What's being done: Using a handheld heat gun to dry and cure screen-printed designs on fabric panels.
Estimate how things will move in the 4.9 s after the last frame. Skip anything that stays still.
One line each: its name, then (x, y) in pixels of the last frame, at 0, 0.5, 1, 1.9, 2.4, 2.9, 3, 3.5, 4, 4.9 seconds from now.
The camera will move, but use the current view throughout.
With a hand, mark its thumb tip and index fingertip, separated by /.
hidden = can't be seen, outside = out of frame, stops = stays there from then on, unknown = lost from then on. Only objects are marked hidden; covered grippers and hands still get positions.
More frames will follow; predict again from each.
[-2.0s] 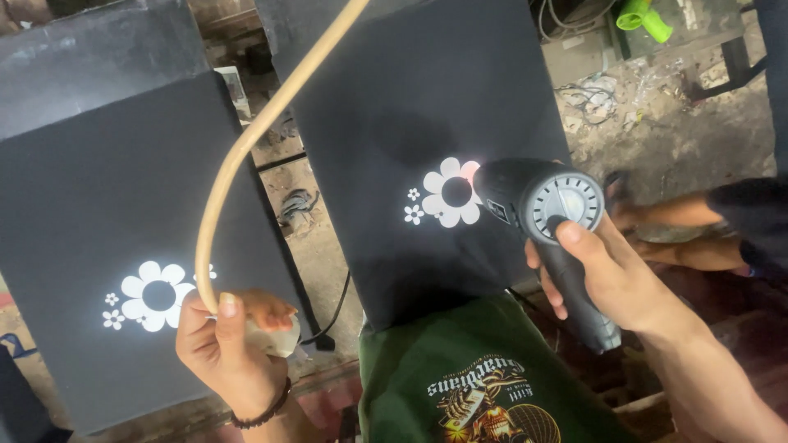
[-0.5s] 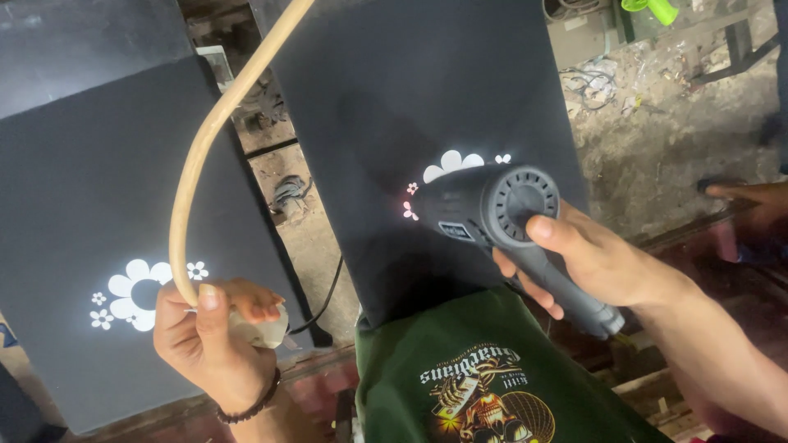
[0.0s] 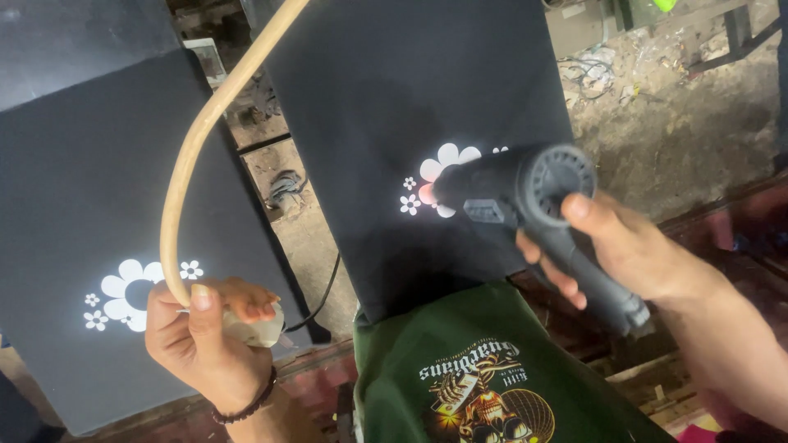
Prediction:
dark grey heat gun: (542, 203) (526, 189) (565, 158) (571, 202) (603, 192) (610, 215) (604, 229) (636, 208) (618, 216) (646, 186)
beige extension cord with white socket: (252, 325) (253, 325) (246, 329) (256, 326) (266, 328) (280, 353) (285, 355) (284, 414) outside (310, 435)
left hand: (198, 288)/(216, 307) (198, 287)/(216, 305) (190, 293)/(206, 314) (200, 288)/(209, 305) (213, 290)/(220, 307) (219, 318)/(229, 338) (218, 320)/(238, 343) (210, 396)/(244, 410) outside (239, 428)/(259, 439)
right hand: (568, 200)/(536, 257) (544, 191)/(512, 224) (578, 153)/(547, 203) (609, 197)/(562, 251) (620, 192)/(578, 226) (630, 220)/(592, 231) (643, 234)/(593, 271) (663, 220)/(613, 241) (638, 218)/(609, 235) (682, 190)/(624, 210)

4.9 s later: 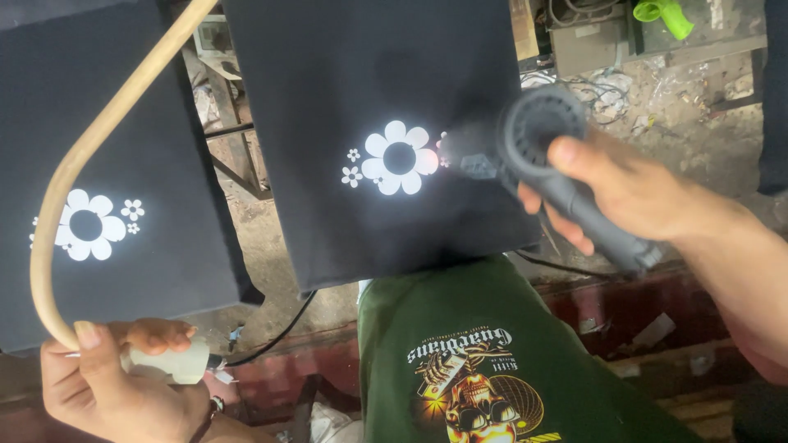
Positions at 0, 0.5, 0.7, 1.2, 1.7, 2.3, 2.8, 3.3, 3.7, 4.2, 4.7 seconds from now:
dark grey heat gun: (537, 154) (574, 151) (534, 174) (565, 161) (571, 135) (550, 130) (427, 176) (374, 161) (386, 179) (368, 184) (375, 149)
beige extension cord with white socket: (172, 359) (169, 360) (174, 350) (170, 346) (172, 341) (176, 355) (178, 377) (162, 413) (159, 413) (160, 413) (159, 426)
left hand: (84, 327)/(120, 353) (79, 323)/(119, 348) (83, 314)/(120, 341) (78, 309)/(119, 338) (84, 304)/(125, 332) (90, 321)/(123, 348) (99, 353)/(131, 362) (76, 399)/(114, 407) (69, 403)/(110, 407) (70, 405)/(111, 410) (69, 421)/(111, 424)
right hand: (559, 153)/(526, 184) (587, 160)/(558, 195) (557, 179)/(534, 211) (586, 158)/(558, 218) (591, 136)/(557, 187) (569, 130)/(539, 182) (441, 175)/(439, 208) (376, 170)/(388, 190) (387, 184)/(390, 186) (365, 191)/(381, 207) (364, 149)/(378, 158)

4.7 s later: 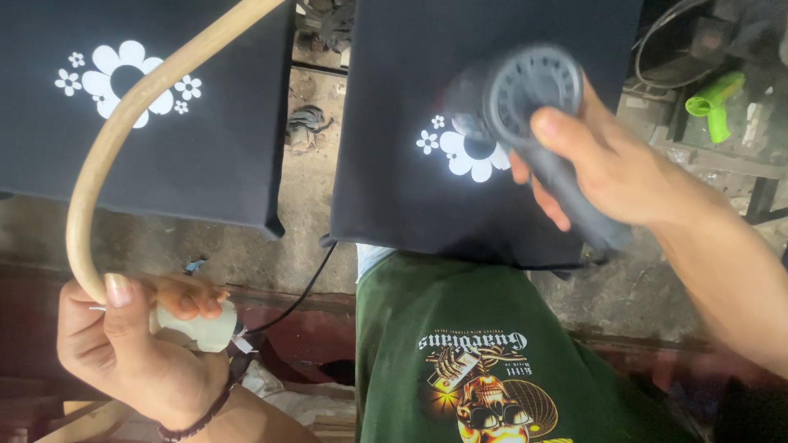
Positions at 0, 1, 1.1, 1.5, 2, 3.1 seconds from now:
dark grey heat gun: (529, 121) (518, 122) (518, 124) (530, 149) (572, 124) (707, 219)
beige extension cord with white socket: (199, 324) (195, 336) (195, 335) (209, 320) (203, 325) (137, 300)
left hand: (120, 284)/(144, 305) (115, 299)/(141, 323) (117, 299)/(140, 321) (134, 277)/(154, 300) (128, 284)/(147, 304) (72, 265)/(102, 288)
right hand: (532, 115)/(516, 133) (522, 125)/(493, 145) (529, 118)/(502, 157) (558, 150)/(522, 182) (586, 114)/(544, 154) (720, 254)/(707, 176)

